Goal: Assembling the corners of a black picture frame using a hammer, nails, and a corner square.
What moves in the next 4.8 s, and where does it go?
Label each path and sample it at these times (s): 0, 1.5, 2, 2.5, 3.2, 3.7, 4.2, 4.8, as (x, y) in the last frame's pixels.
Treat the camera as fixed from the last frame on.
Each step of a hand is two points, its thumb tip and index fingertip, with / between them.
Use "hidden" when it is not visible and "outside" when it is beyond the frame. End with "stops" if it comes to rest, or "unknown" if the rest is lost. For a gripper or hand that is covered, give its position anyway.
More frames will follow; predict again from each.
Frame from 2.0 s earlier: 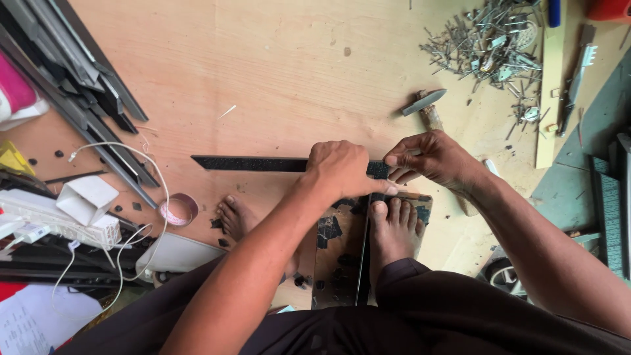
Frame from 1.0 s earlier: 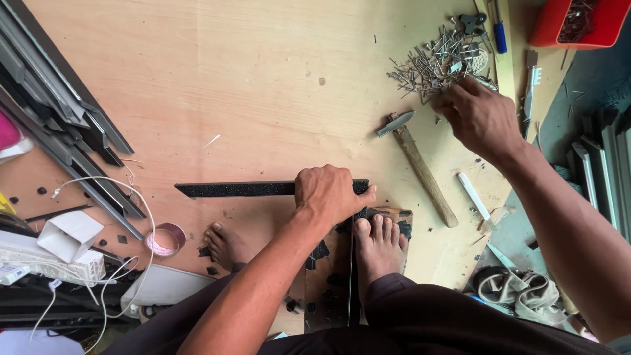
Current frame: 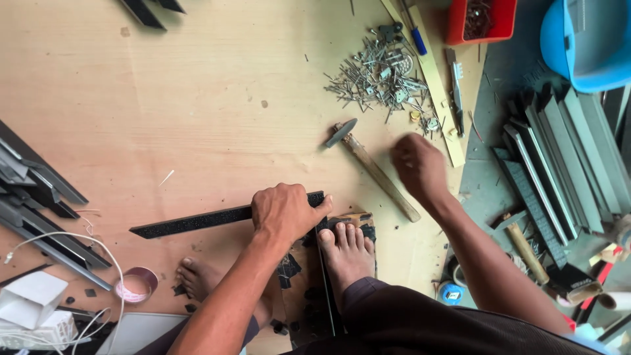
wooden-handled hammer: (376, 172) (376, 172) (376, 172) (376, 172) (376, 172) (376, 172) (376, 172) (382, 146)
short black frame strip: (229, 215) (229, 219) (227, 220) (222, 220) (219, 232) (231, 221) (238, 220) (231, 224)
left hand: (332, 201)/(296, 217) (330, 202)/(297, 221) (329, 202)/(296, 219) (323, 202)/(289, 219) (326, 213)/(292, 222) (332, 207)/(299, 211) (333, 214)/(300, 218) (324, 200)/(301, 213)
right hand: (393, 150)/(397, 149) (440, 113)/(438, 109) (442, 111)/(436, 97) (325, 156)/(313, 148) (301, 192)/(303, 191) (314, 193)/(293, 174) (320, 206)/(294, 171) (396, 168)/(395, 165)

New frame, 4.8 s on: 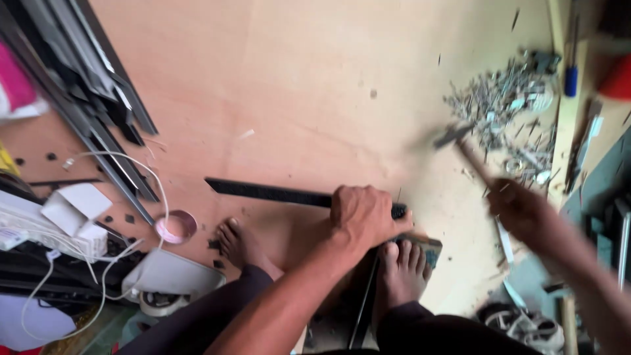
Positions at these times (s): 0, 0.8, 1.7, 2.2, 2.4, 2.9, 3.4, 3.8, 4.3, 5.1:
wooden-handled hammer: (485, 177) (461, 188) (481, 158) (450, 206) (465, 181) (427, 218) stops
short black frame strip: (306, 198) (298, 204) (303, 198) (299, 203) (301, 206) (269, 133) hidden hidden hidden hidden
long black frame strip: (369, 296) (369, 296) (369, 296) (369, 296) (369, 296) (351, 231) (291, 33) outside stops
long black frame strip: hidden hidden hidden hidden hidden hidden hidden outside outside (625, 249)
left hand: (410, 212)/(377, 214) (414, 217)/(372, 226) (410, 217)/(375, 223) (405, 219)/(374, 224) (398, 221)/(374, 218) (374, 143)/(349, 146) unknown
right hand: (494, 206)/(491, 202) (492, 215)/(483, 191) (529, 180)/(521, 163) (475, 220)/(464, 199) (474, 214)/(474, 190) (390, 258)/(409, 231) (389, 248)/(400, 231) (386, 246)/(393, 230) (423, 227)/(431, 197) (607, 307)/outside

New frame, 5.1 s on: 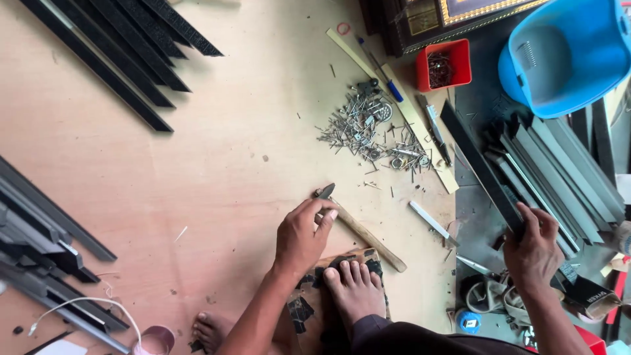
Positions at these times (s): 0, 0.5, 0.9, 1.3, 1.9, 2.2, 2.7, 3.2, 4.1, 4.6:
long black frame strip: (488, 177) (458, 168) (409, 115) (252, 203) (277, 255) (281, 303) (320, 317) (315, 315) (311, 324) (311, 324)
short black frame strip: hidden hidden (362, 132) (173, 207) (198, 206) (201, 213) (206, 252) (220, 260) stops
left hand: (335, 214)/(333, 209) (371, 234)/(369, 219) (354, 172)/(352, 133) (199, 180)/(193, 172) (217, 183)/(223, 164) (234, 172)/(236, 191) (281, 236)/(287, 228) (299, 243)/(297, 233) (315, 257)/(285, 245) (314, 235)/(283, 254)
right hand: (505, 227)/(515, 208) (493, 219)/(504, 206) (383, 146)/(371, 119) (271, 265)/(268, 264) (283, 227)/(278, 226) (285, 222)/(279, 222) (307, 252)/(315, 239) (305, 251)/(308, 239) (307, 232)/(308, 233) (281, 271)/(254, 225)

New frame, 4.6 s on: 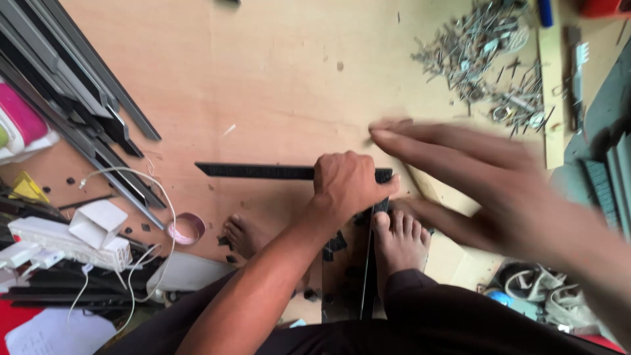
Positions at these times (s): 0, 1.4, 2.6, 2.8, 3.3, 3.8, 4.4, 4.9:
wooden-handled hammer: (419, 180) (419, 180) (419, 180) (419, 180) (419, 180) (434, 152) (439, 150) (445, 148)
right hand: (393, 207)/(379, 146) (470, 125)/(477, 126) (380, 163)/(382, 164) (378, 164)/(382, 164) (385, 164)/(381, 157) (450, 173)/(451, 158) (379, 227)/(386, 220) (381, 231)/(387, 222)

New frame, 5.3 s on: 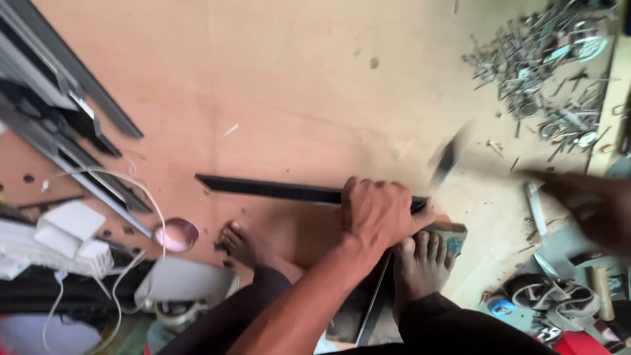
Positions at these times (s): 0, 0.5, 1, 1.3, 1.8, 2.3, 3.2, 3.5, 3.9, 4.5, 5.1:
wooden-handled hammer: (508, 173) (521, 147) (492, 188) (469, 169) stops
long black frame strip: (379, 291) (379, 291) (379, 291) (379, 291) (379, 291) (379, 291) (379, 291) (397, 254) (385, 223) outside outside
short black frame strip: (311, 193) (314, 184) (322, 179) (318, 182) (312, 184) (317, 182) (316, 187) (314, 154) (300, 159) hidden hidden
left hand: (432, 206)/(397, 209) (433, 202)/(393, 210) (435, 203)/(393, 210) (431, 200)/(392, 204) (430, 204)/(389, 210) (427, 200)/(386, 208) (426, 221)/(385, 216) (435, 157)/(390, 172) (404, 179)/(381, 142) unknown
right hand: (528, 218)/(532, 189) (522, 195)/(504, 173) (436, 231)/(437, 213) (406, 248)/(407, 233) (402, 253)/(402, 239) (401, 252)/(403, 234) (426, 248)/(428, 180) (447, 219)/(444, 172) (458, 205)/(459, 185) (437, 185)/(431, 157) (433, 174)/(428, 147)

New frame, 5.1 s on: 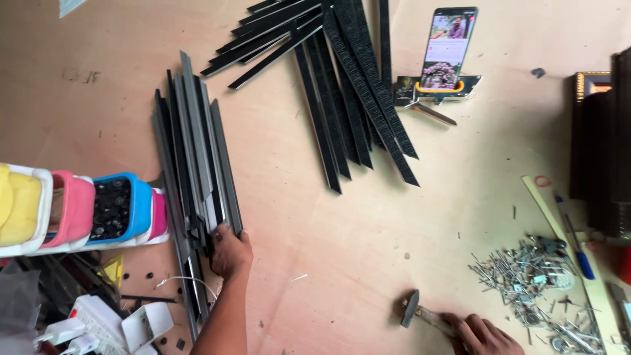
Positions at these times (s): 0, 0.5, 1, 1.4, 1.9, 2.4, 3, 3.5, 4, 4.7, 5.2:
long black frame strip: (212, 168) (355, 230) outside outside outside stops
short black frame strip: hidden hidden outside outside outside outside (566, 336) (419, 306) (412, 309) (417, 314) (426, 309)
left hand: (245, 232)/(226, 229) (399, 261)/(396, 255) outside (471, 284)/(456, 295) (454, 305)/(451, 308) (436, 302)/(434, 305) (549, 294)/(582, 296) (456, 330)/(449, 324) (464, 354)/(459, 342) outside/(441, 343) outside/(438, 349)
right hand: (454, 337)/(446, 310) (463, 328)/(471, 293) (505, 315)/(497, 323) (456, 340)/(467, 349) outside outside (566, 287)/(563, 253) (482, 337)/(473, 329) (484, 348)/(475, 347) (478, 346)/(473, 350) (513, 343)/(508, 341)

